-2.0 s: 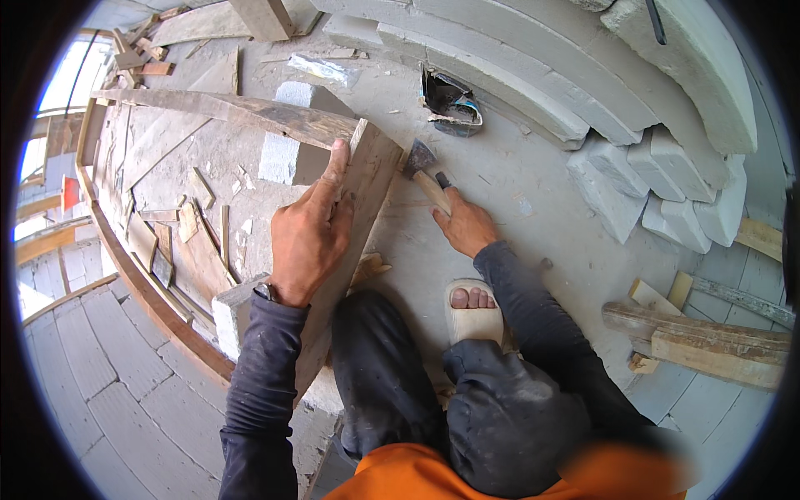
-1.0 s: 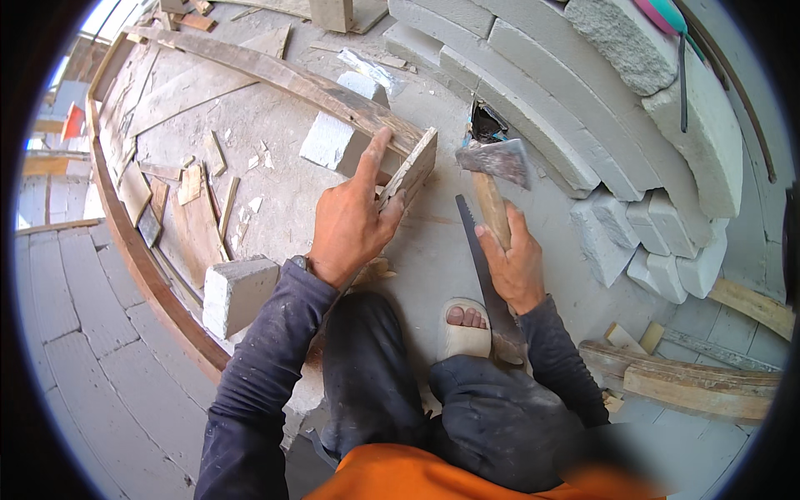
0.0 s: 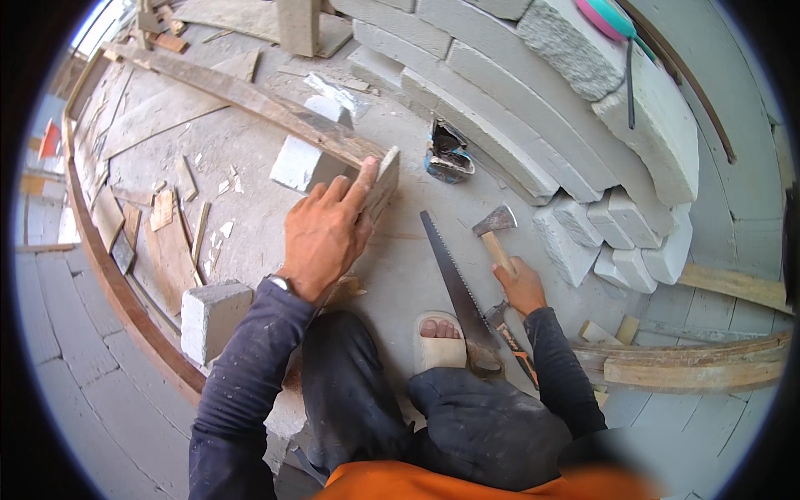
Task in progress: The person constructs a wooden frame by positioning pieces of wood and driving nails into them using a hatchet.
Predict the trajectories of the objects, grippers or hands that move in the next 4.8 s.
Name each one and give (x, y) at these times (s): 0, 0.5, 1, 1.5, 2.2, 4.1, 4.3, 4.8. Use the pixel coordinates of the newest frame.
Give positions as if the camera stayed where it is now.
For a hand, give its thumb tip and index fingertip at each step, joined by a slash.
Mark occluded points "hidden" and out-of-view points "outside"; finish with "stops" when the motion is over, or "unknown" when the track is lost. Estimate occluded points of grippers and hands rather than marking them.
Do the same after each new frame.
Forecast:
hatchet with wooden handle: (500, 255) (506, 237) (503, 270) (503, 270) (503, 270) (419, 236) (419, 234) (440, 235)
small metal nail: hidden hidden hidden (421, 245) (406, 206) (393, 188) (392, 185) (387, 185)
left hand: (364, 216)/(373, 158) (352, 221)/(364, 159) (412, 279)/(407, 248) (417, 247)/(420, 247) (396, 206)/(405, 198) (383, 184)/(391, 177) (382, 182)/(391, 178) (384, 191)/(391, 185)
right hand: (493, 265)/(505, 271) (475, 241)/(485, 233) (451, 228)/(454, 222) (431, 254)/(432, 239) (421, 221)/(425, 205) (411, 248)/(411, 239) (413, 247)/(416, 235) (426, 247)/(428, 241)

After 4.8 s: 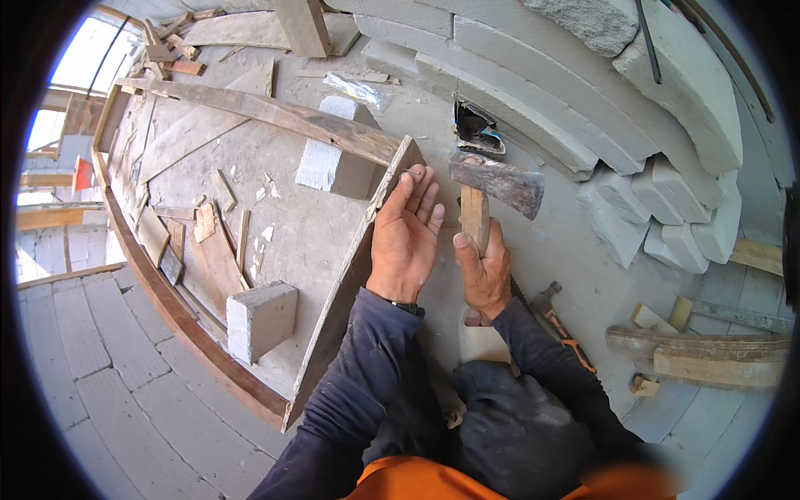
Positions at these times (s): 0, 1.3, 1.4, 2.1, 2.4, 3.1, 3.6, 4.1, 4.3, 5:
hatchet with wooden handle: (476, 220) (417, 259) (415, 255) (439, 250) (424, 251) (428, 264) (421, 256) (415, 267) (426, 265) (427, 273)
left hand: (409, 179)/(419, 172) (372, 160)/(396, 120) (378, 161)/(398, 122) (407, 179)/(424, 152) (400, 173)/(414, 163) (381, 163)/(379, 116) (388, 166)/(377, 118) stops
right hand: (460, 234)/(465, 226) (403, 254)/(401, 257) (401, 252)/(400, 255) (431, 253)/(425, 236) (417, 254)/(411, 245) (416, 255)/(411, 250) (413, 251)/(408, 241) (395, 254)/(395, 243) (414, 251)/(410, 242) (413, 248)/(403, 242)

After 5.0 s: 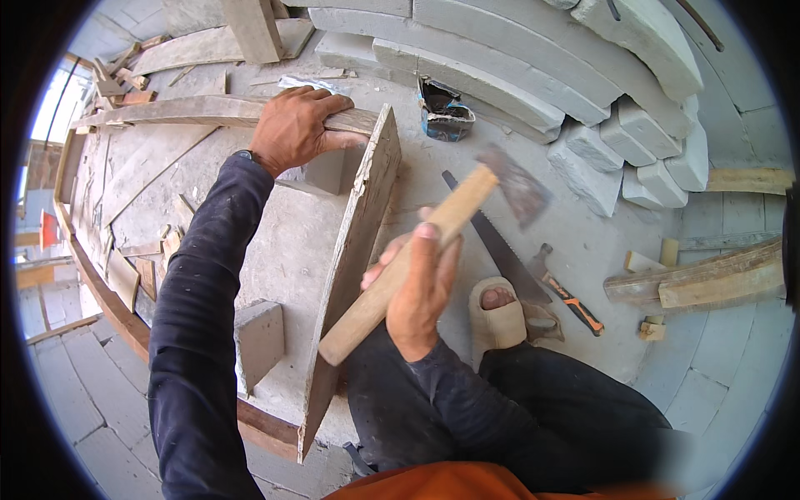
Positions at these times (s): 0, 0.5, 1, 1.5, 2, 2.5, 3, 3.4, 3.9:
hatchet with wooden handle: (435, 235) (411, 233) (403, 229) (556, 186) (573, 239) (573, 225) (571, 201) stops
left hand: (365, 145)/(346, 102) (365, 146)/(346, 101) (365, 144)/(346, 99) (365, 141)/(345, 101) (360, 153)/(337, 101) (365, 162)/(341, 110) (368, 164)/(346, 107) (368, 162)/(346, 106) (354, 151)/(342, 108)
right hand: (410, 218)/(394, 219) (412, 211)/(398, 212) (396, 212)/(390, 226) (549, 192)/(557, 189) (561, 252)/(574, 253) (445, 115)/(442, 113) (439, 114)/(443, 116) (448, 116)/(451, 114) (450, 117)/(453, 114)

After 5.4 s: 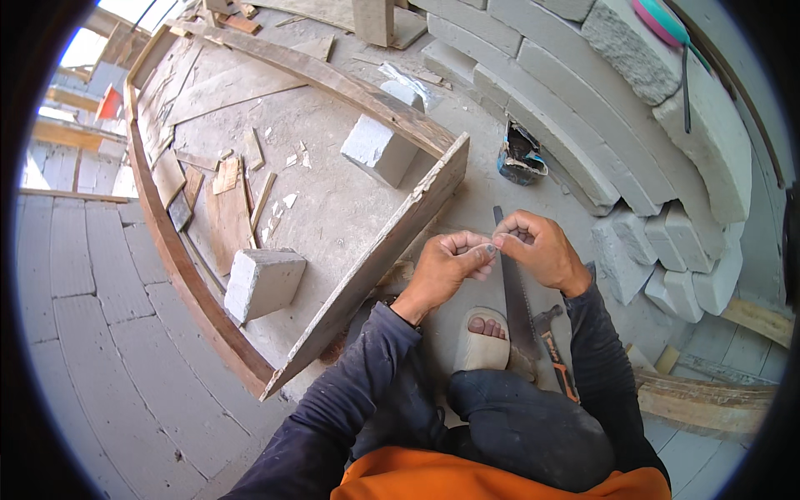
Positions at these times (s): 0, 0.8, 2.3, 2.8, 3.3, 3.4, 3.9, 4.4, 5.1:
hatchet with wooden handle: (590, 272) (578, 304) (563, 216) (458, 251) (445, 254) (433, 250) (426, 255) (477, 272) (459, 258)
small metal nail: (490, 245) (470, 173) (464, 172) (471, 177) (471, 177) (462, 174) (468, 175) (464, 170) hidden
left hand: (487, 240)/(491, 242) (451, 173)/(458, 169) (464, 172)/(470, 169) (458, 173)/(465, 169) (462, 172)/(468, 168) (460, 170)/(466, 165) (462, 169)/(469, 164) (402, 271)/(417, 262) (427, 180)/(445, 135)
right hand: (503, 235)/(503, 230) (566, 324)/(586, 307) (586, 192)/(555, 179) (457, 246)/(446, 233) (452, 243)/(440, 239) (449, 241)/(438, 237) (446, 239)/(434, 243) (475, 253)/(473, 253) (439, 232)/(421, 237)

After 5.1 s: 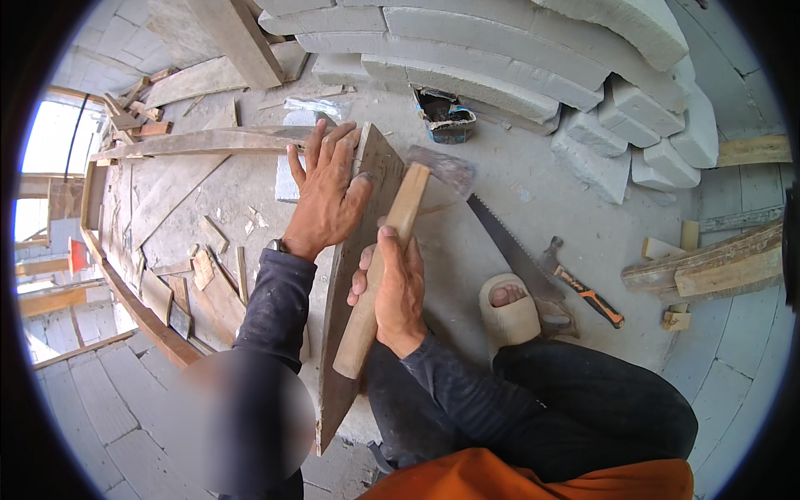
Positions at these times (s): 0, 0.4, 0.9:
hatchet with wooden handle: (391, 240) (410, 241) (382, 237)

